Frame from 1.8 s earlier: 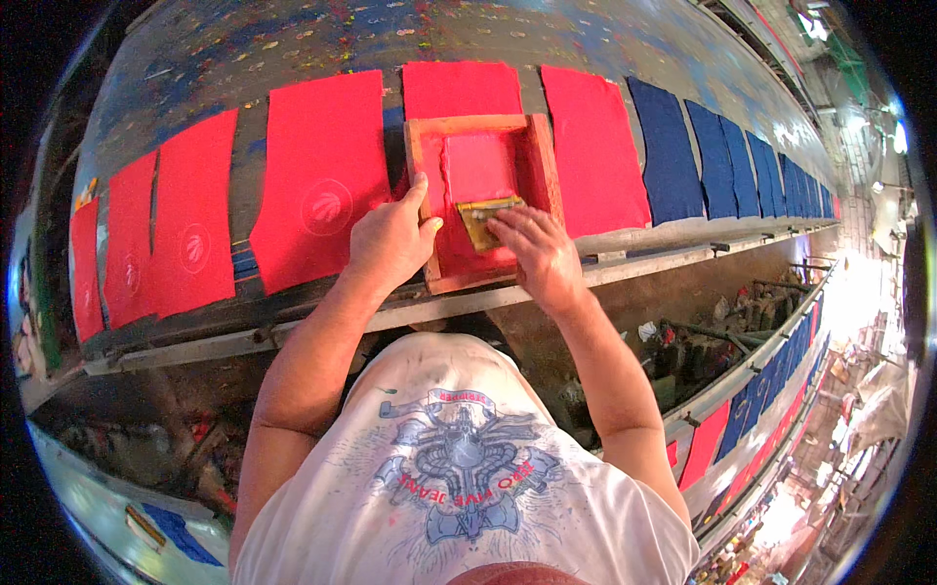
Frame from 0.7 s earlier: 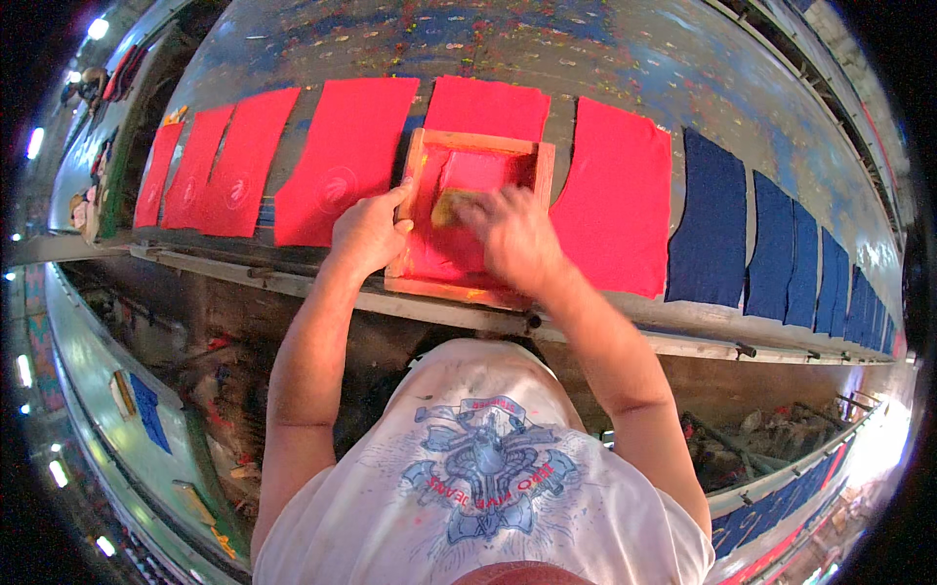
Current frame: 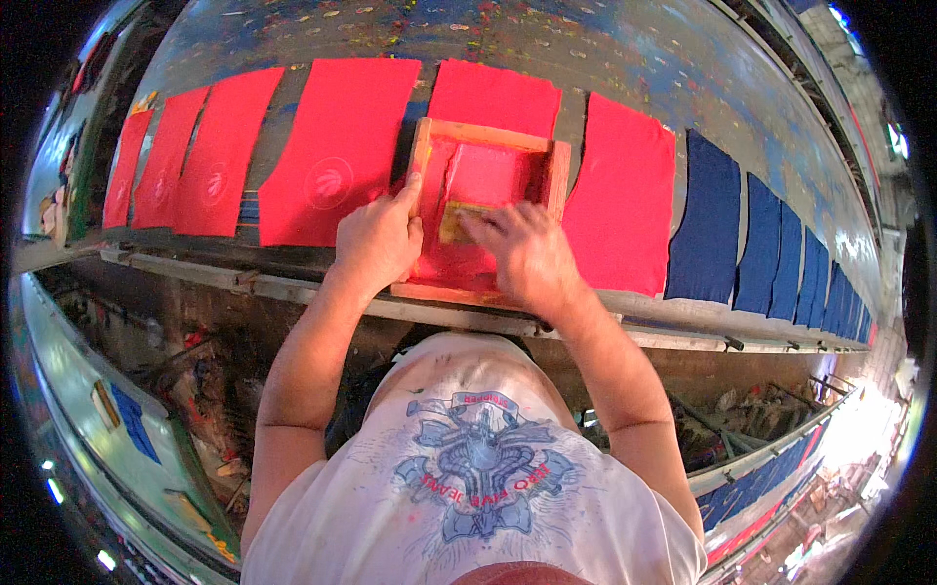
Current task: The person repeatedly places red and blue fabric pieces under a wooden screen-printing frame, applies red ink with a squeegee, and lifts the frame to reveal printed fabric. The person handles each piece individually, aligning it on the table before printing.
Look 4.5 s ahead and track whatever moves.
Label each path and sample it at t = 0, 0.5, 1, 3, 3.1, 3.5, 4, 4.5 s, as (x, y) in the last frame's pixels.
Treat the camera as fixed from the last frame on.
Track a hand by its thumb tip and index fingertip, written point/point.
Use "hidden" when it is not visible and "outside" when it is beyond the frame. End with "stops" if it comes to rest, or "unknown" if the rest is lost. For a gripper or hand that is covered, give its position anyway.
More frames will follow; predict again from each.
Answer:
wooden screen-printing frame: (482, 212) (484, 214) (486, 212) (616, 247) (618, 247) (621, 241) (629, 247) (629, 246)
yellow squeegee: (468, 224) (467, 279) (512, 288) (512, 288) (512, 288) (624, 296) (623, 308) (634, 223)
left hand: (416, 224)/(414, 178) (415, 221)/(405, 177) (419, 228)/(426, 202) (557, 246)/(574, 241) (558, 248)/(575, 242) (567, 249)/(576, 215) (572, 245)/(582, 217) (571, 237)/(579, 214)
right hand: (499, 251)/(472, 216) (483, 277)/(486, 244) (471, 99)/(498, 119) (652, 312)/(659, 285) (653, 312)/(662, 285) (630, 330)/(627, 301) (641, 338)/(633, 304) (653, 250)/(641, 220)

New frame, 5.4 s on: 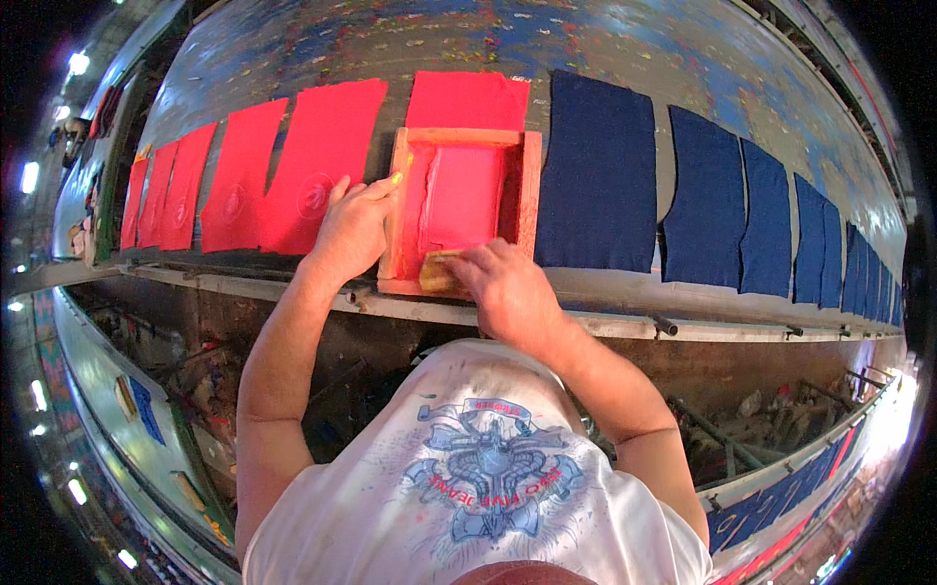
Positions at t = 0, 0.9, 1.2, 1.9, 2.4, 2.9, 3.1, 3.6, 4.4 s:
wooden screen-printing frame: (463, 211) (439, 204) (441, 207) (441, 209) (439, 210) (446, 207) (449, 210) (448, 211) (433, 195)
yellow squeegee: (449, 272) (444, 240) (456, 203) (463, 162) (459, 189) (437, 262) (433, 272) (645, 41) (645, 41)
left hand: (375, 214)/(394, 195) (387, 218)/(402, 201) (383, 219)/(401, 201) (387, 215)/(403, 197) (390, 214)/(405, 194) (402, 210)/(397, 179) (407, 213)/(400, 173) (409, 217)/(414, 179) (400, 225)/(403, 204)
right hand: (479, 291)/(455, 259) (475, 260)/(449, 235) (495, 216)/(467, 194) (495, 181)/(470, 161) (495, 205)/(471, 187) (463, 293)/(445, 265) (449, 314)/(444, 279) (443, 121)/(467, 119) (430, 94)/(479, 114)

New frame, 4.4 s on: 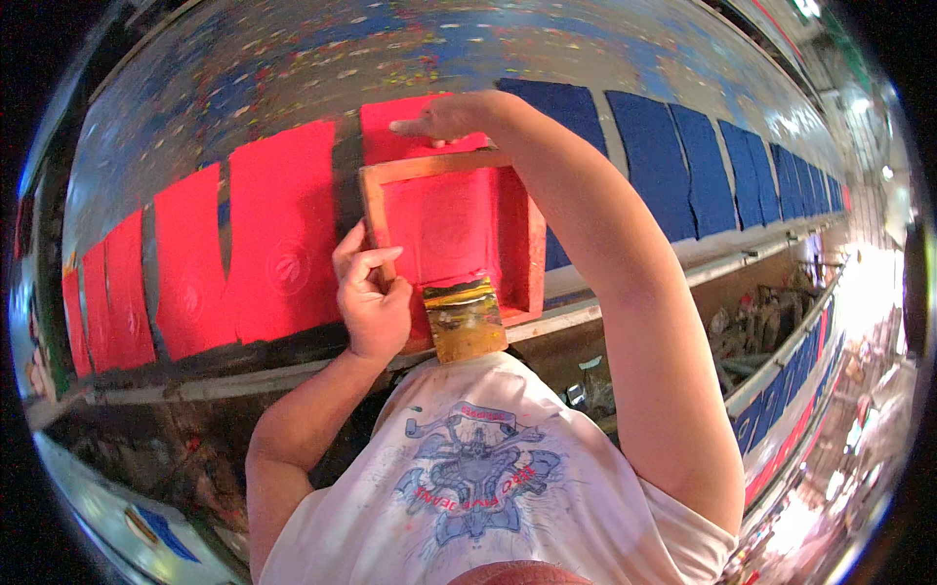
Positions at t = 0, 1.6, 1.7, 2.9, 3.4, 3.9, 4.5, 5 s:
wooden screen-printing frame: (454, 246) (457, 41) (454, 38) (472, 28) stops
navy blue fabric piece: (564, 117) (564, 117) (564, 117) (570, 168) (564, 172) (597, 138) (672, 171) (672, 187)
navy blue fabric piece: hidden hidden hidden hidden hidden (595, 221) (595, 221) (528, 174)
left hand: (394, 276)/(397, 254) (414, 57)/(385, 42) (415, 53)/(386, 38) (555, 266)/(558, 261) (539, 282)/(543, 261) (536, 173)/(544, 163) (637, 240)/(649, 233) (513, 285)/(514, 273)
right hand: (386, 130)/(430, 138) (630, 269)/(633, 267) (629, 272)/(631, 270) (607, 255)/(614, 259) (606, 244)/(611, 243) (631, 140)/(633, 148) (711, 211)/(713, 219) (653, 239)/(657, 238)

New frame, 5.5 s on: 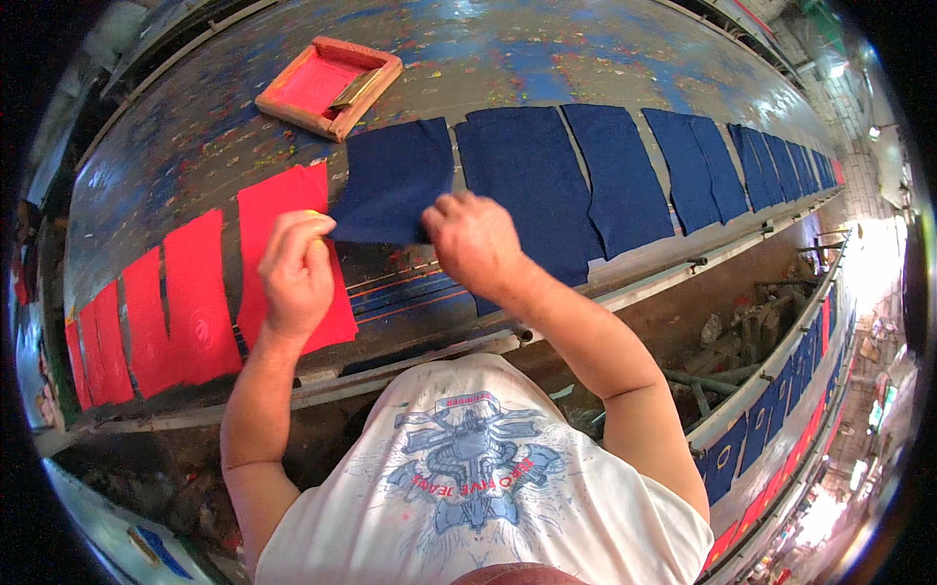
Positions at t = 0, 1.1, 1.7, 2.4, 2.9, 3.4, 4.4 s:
navy blue fabric piece: (395, 183) (570, 142) (517, 208) (526, 208) (525, 199) (485, 190) (390, 200)
left hand: (313, 234)/(325, 223) (459, 160)/(471, 122) (461, 293)/(461, 269) (464, 302)/(472, 284) (518, 303)/(513, 278) (353, 238)/(365, 209) (327, 264)/(334, 251)
right hand: (437, 235)/(437, 228) (664, 152)/(655, 133) (569, 261)/(566, 240) (572, 273)/(582, 266) (563, 254)/(569, 263) (643, 145)/(639, 115) (466, 225)/(460, 221)

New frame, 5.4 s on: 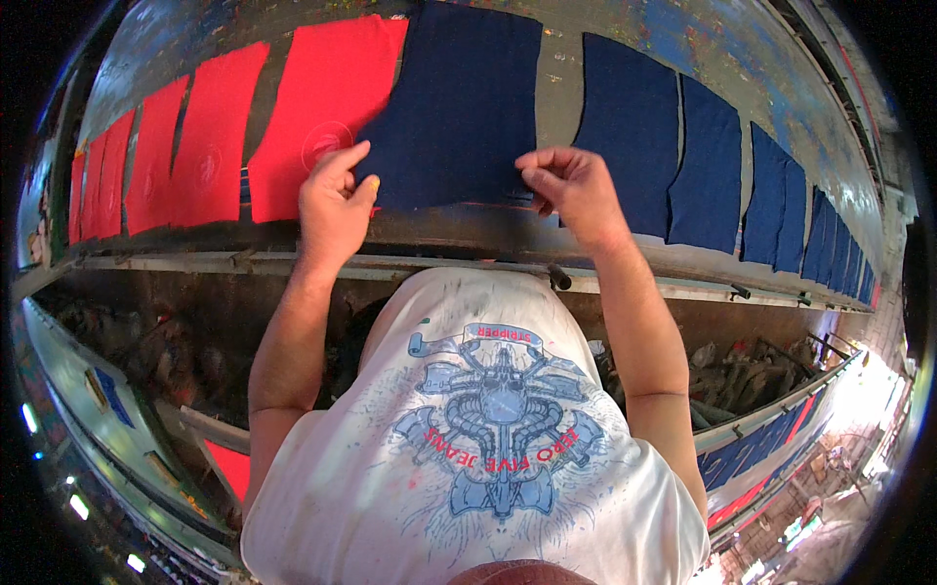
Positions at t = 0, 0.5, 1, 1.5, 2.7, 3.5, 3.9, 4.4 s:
left hand: (374, 186)/(368, 149) (392, 200)/(391, 178) (361, 174)/(360, 142) (367, 199)/(366, 170) (501, 183)/(506, 129) (562, 203)/(566, 200) (556, 190)/(561, 182) (552, 212)/(559, 204)
right hand: (523, 170)/(516, 168) (519, 202)/(514, 194) (532, 167)/(523, 165) (516, 206)/(513, 197) (615, 263)/(613, 251) (640, 279)/(646, 275) (658, 264)/(661, 260) (662, 240)/(666, 238)

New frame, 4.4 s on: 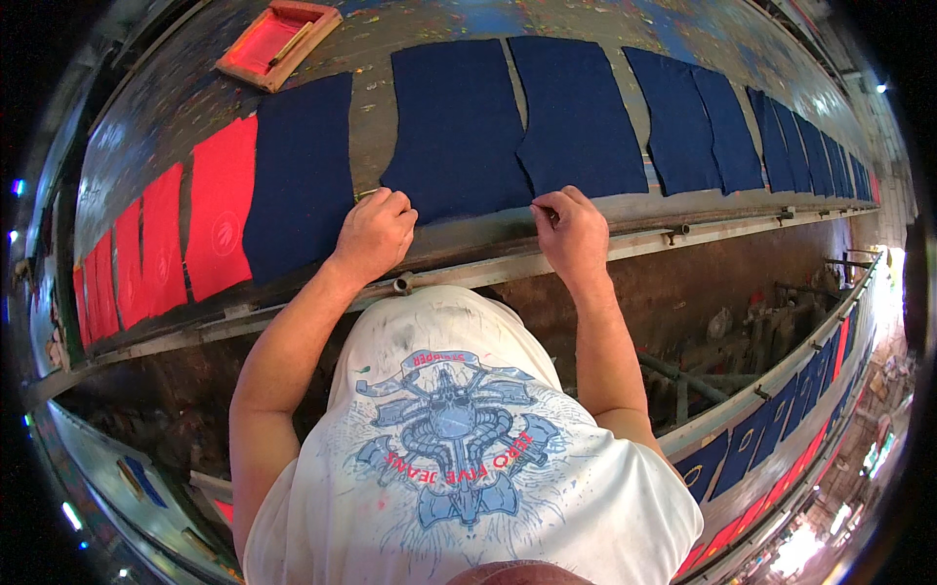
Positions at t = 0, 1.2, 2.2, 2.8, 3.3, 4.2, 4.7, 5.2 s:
navy blue fabric piece: (578, 117) (578, 117) (567, 119) (567, 122) (571, 112) (475, 123) (461, 127) (461, 127)
navy blue fabric piece: hidden hidden hidden hidden hidden (593, 100) (574, 117) (591, 95)
left hand: (408, 225)/(413, 215) (400, 230)/(406, 208) (525, 178)/(514, 181) (524, 180)/(521, 191) (571, 200)/(561, 171) (402, 208)/(411, 185) (539, 191)/(555, 174) (602, 165)/(611, 142)
right hand: (537, 208)/(540, 204) (616, 243)/(620, 243) (623, 161)/(627, 161) (626, 186)/(636, 192) (620, 148)/(632, 166) (556, 173)/(567, 183) (632, 179)/(644, 179) (656, 133)/(660, 144)

